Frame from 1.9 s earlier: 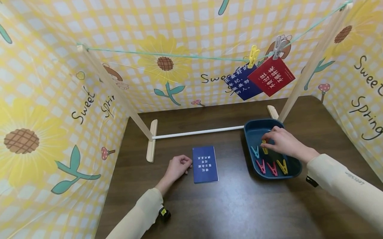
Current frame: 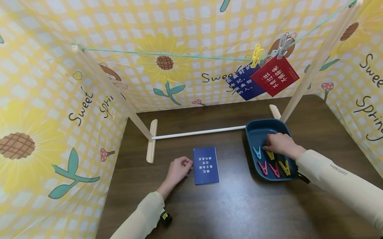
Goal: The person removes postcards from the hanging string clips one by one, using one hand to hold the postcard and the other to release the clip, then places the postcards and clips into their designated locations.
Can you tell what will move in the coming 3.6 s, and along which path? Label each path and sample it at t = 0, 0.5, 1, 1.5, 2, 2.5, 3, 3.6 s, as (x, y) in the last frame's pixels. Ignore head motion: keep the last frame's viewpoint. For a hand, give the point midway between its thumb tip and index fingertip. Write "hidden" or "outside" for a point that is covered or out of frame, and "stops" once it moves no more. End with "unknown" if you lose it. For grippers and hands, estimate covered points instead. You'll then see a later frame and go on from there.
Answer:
left hand: (186, 163) (186, 162) (186, 162) (185, 162) (189, 151) (198, 131) (208, 114) unknown
right hand: (257, 146) (257, 146) (259, 145) (258, 146) (255, 138) (256, 124) (253, 104) unknown

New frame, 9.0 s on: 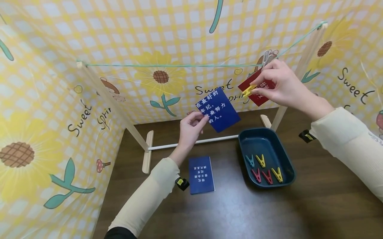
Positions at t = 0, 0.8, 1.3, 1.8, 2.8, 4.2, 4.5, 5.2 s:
blue postcard with large white text: (218, 110) (216, 118) (213, 124) (209, 131) (205, 145) (197, 159) (197, 162) (198, 169)
yellow clothespin: (249, 91) (250, 99) (251, 108) (253, 115) (256, 127) (262, 142) (265, 145) (266, 150)
left hand: (201, 117) (198, 123) (194, 127) (191, 132) (187, 142) (181, 155) (181, 157) (182, 163)
right hand: (246, 91) (244, 99) (244, 108) (245, 114) (248, 126) (251, 140) (254, 142) (255, 146)

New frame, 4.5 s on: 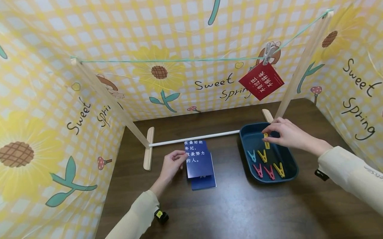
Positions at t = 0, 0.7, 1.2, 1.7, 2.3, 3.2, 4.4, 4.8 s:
blue postcard with large white text: (198, 159) (199, 166) (200, 169) stops
yellow clothespin: (266, 141) (268, 146) (269, 149) (269, 150) (273, 150) (272, 154) stops
left hand: (181, 154) (183, 160) (183, 164) stops
right hand: (255, 138) (257, 142) (257, 145) stops

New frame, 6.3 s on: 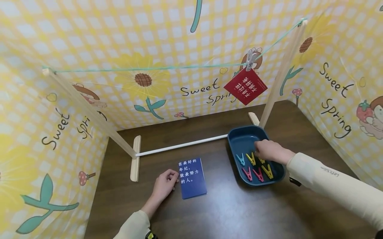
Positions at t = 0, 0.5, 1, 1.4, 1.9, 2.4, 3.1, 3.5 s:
left hand: (173, 173) (170, 171) (177, 159) (185, 149) (193, 135) (204, 125) (215, 101) (219, 96)
right hand: (247, 153) (246, 150) (245, 142) (245, 138) (243, 129) (243, 113) (241, 85) (245, 60)

